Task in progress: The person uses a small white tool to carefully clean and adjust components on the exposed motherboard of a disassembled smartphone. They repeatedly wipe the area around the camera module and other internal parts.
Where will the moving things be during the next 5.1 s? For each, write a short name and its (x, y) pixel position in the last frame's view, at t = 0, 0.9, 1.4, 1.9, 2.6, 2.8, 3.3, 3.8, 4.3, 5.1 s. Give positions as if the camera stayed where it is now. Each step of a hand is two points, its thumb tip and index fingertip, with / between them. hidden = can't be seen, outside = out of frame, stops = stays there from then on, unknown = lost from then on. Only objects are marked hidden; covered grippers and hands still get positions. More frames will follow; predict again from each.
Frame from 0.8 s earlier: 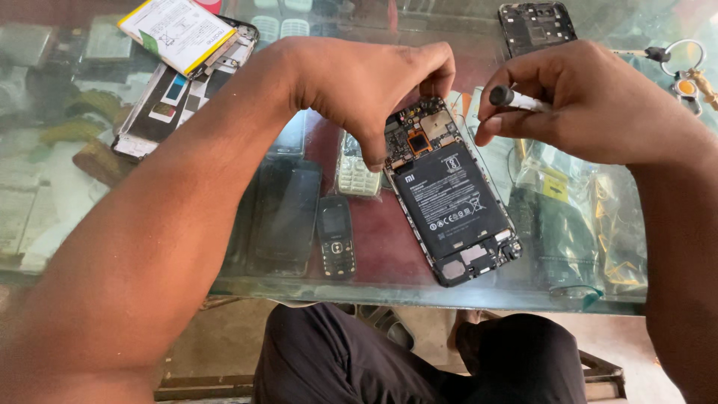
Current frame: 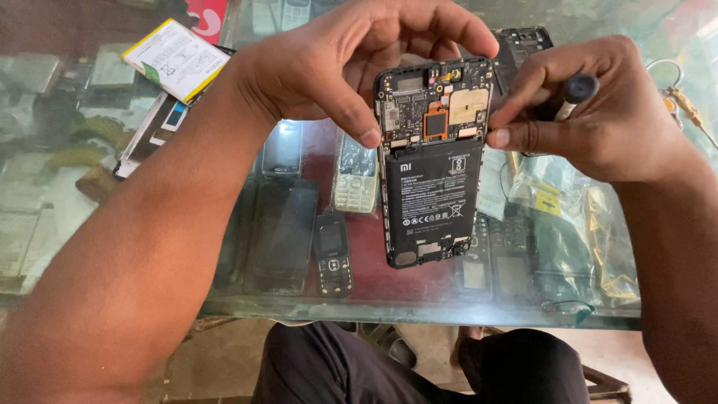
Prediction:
opened Mi smartphone with exposed battery and motherboard: (434, 166) (432, 170) (427, 171) (427, 173) (426, 175) (427, 179) (429, 185) (431, 188) stops
small white screwdriver with black cap: (569, 105) (579, 89) (557, 108) (546, 108) (543, 112) (542, 116) (533, 124) stops
left hand: (368, 156)/(475, 55) (367, 156)/(474, 59) (367, 155)/(477, 67) (367, 158)/(479, 68) (366, 160)/(472, 71) (368, 164)/(473, 74) (369, 165)/(473, 81) stops
right hand: (496, 139)/(506, 125) (504, 120)/(512, 109) (487, 138)/(489, 123) (487, 144)/(489, 123) (484, 147)/(484, 132) (484, 149)/(484, 137) (485, 157)/(478, 143) (487, 161)/(481, 146) (486, 165)/(484, 148) (486, 164)/(486, 149)

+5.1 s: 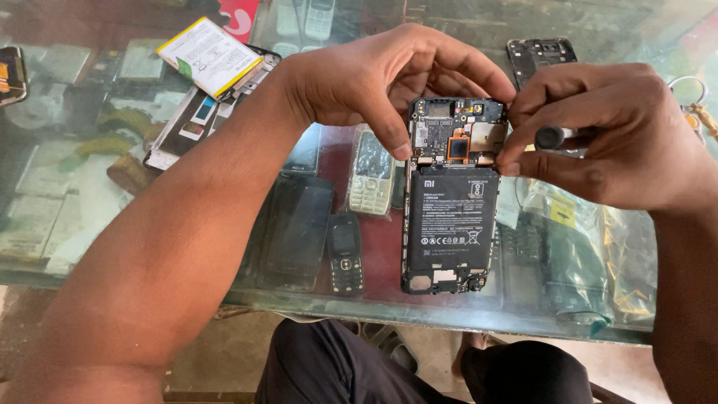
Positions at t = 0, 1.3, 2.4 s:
small white screwdriver with black cap: (563, 135) (558, 143) (543, 133)

